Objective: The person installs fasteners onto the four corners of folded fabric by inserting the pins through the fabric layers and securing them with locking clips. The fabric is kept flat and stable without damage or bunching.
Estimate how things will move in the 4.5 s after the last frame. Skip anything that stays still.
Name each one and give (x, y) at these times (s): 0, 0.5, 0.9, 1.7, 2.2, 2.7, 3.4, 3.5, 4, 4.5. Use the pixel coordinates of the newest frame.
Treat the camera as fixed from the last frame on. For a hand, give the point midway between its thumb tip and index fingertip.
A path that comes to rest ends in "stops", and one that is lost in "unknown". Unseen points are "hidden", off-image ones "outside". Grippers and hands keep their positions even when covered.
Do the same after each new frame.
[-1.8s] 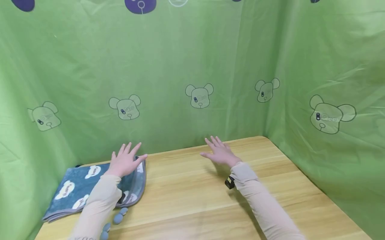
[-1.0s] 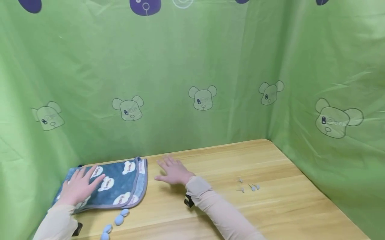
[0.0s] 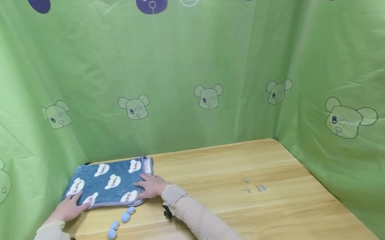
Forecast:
teal bear-print folded fabric: (109, 183) (117, 179) (127, 177) (157, 173) (172, 173) (183, 175) (190, 179) stops
left hand: (98, 194) (110, 191) (120, 188) (149, 184) (163, 186) (173, 191) (181, 198) (181, 197) (197, 182) (221, 198)
right hand: (145, 190) (155, 186) (165, 183) (194, 180) (210, 179) (222, 181) (230, 185) (230, 184) (240, 172) (257, 184)

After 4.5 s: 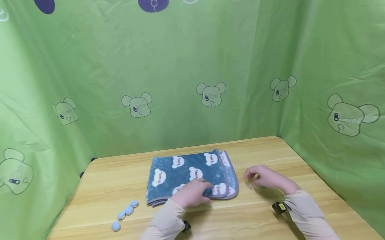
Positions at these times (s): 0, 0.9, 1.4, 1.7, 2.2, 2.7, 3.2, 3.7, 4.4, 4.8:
small blue-headed fastener pin: (250, 187) (249, 190) (248, 190) (246, 186) (231, 177) (212, 171) (209, 170) (205, 167) hidden hidden
left hand: (221, 193) (218, 193) (220, 188) (219, 183) (214, 174) (206, 165) (206, 164) (210, 166) (213, 168) (214, 170)
right hand: (258, 181) (257, 191) (255, 190) (253, 187) (238, 177) (220, 172) (216, 170) (214, 167) (215, 157) (213, 158)

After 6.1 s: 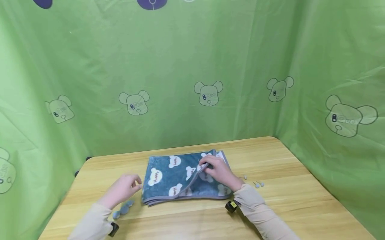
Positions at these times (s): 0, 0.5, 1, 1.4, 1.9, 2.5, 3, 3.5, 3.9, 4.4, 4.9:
round light blue locking cap: (130, 203) (131, 203) (132, 201) (143, 183) (163, 162) (186, 154) (193, 157) (194, 158) (194, 159) stops
left hand: (152, 185) (143, 202) (144, 202) (156, 183) (176, 161) (197, 153) (203, 156) (205, 156) (205, 157) (206, 159) (207, 160)

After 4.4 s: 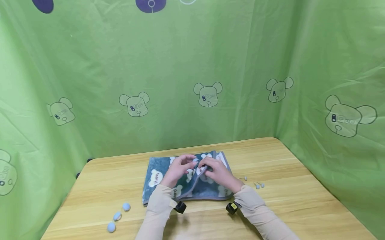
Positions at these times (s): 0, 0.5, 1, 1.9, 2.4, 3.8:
left hand: (206, 159) (207, 160) (210, 161) (203, 160) (185, 163) (212, 178)
right hand: (210, 168) (210, 167) (211, 165) (215, 157) (231, 145) (251, 176)

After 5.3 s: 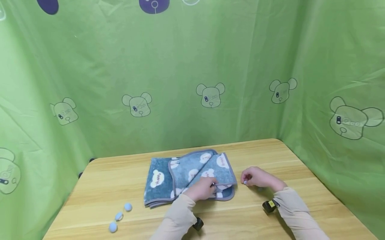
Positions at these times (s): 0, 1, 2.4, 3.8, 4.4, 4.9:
small blue-headed fastener pin: (245, 182) (220, 169) hidden hidden hidden hidden
left hand: (226, 186) (213, 164) (218, 164) (174, 187) (143, 204) (142, 206)
right hand: (253, 182) (228, 168) (220, 154) (221, 164) stops

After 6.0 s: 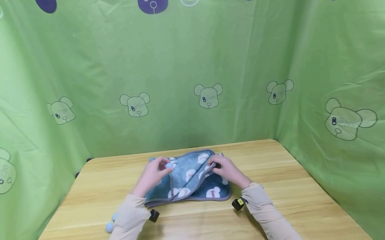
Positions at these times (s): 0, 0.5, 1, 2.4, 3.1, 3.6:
round light blue locking cap: (169, 166) (191, 158) (200, 161) (204, 162) stops
left hand: (182, 165) (203, 156) (211, 158) (214, 160) stops

